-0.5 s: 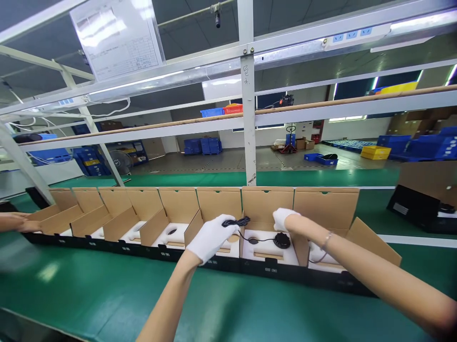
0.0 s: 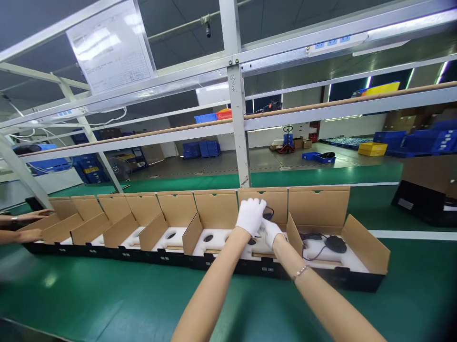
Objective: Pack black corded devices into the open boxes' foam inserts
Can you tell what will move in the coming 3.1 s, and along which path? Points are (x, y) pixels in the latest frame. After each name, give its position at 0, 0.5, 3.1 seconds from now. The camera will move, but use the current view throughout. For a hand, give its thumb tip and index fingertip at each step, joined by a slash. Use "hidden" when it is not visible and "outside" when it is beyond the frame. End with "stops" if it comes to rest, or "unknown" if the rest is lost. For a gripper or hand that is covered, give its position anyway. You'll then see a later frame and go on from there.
black round corded device: (267, 233) (269, 239) (279, 237)
left hand: (259, 212)/(260, 207) (261, 239)/(259, 231) (264, 228)/(261, 226)

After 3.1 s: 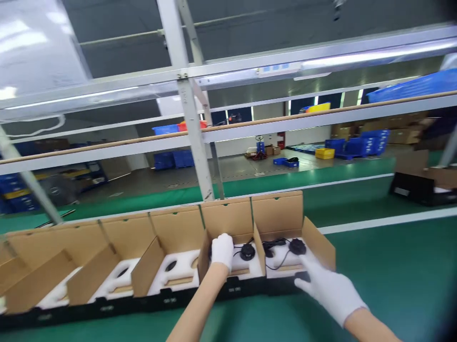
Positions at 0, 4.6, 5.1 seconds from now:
black round corded device: (247, 252) (254, 245) (254, 245)
black round corded device: hidden outside (142, 313)
open black cardboard box with foam insert: (289, 251) (162, 231) (162, 231)
left hand: (232, 244)/(229, 243) outside (130, 300)/(152, 308)

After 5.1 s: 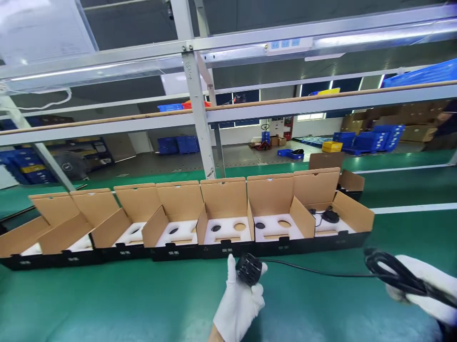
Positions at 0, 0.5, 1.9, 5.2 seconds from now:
black round corded device: (248, 269) (238, 247) (288, 275) (273, 221)
left hand: (232, 258)/(257, 265) (222, 236)/(245, 240) (299, 296)/(247, 249) unknown

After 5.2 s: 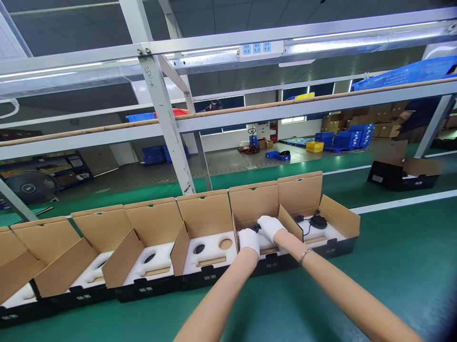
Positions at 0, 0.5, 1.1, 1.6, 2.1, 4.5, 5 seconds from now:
black round corded device: (263, 231) (272, 232) (274, 231) (272, 232) (271, 231) (305, 227) (305, 227)
open black cardboard box with foam insert: (315, 220) (315, 220) (313, 219) (312, 219) (316, 219) (337, 187) (337, 187)
right hand: (256, 233)/(258, 228) (299, 228)/(291, 225) (324, 248)/(318, 232) (326, 249)/(322, 235) (327, 251)/(324, 238) unknown

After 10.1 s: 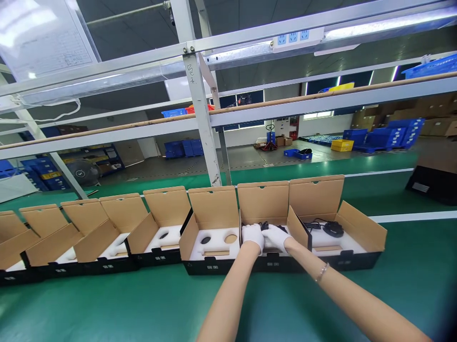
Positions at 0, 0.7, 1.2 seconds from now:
right hand: (258, 229)/(261, 227) (274, 228)/(270, 229) (303, 238)/(292, 235)

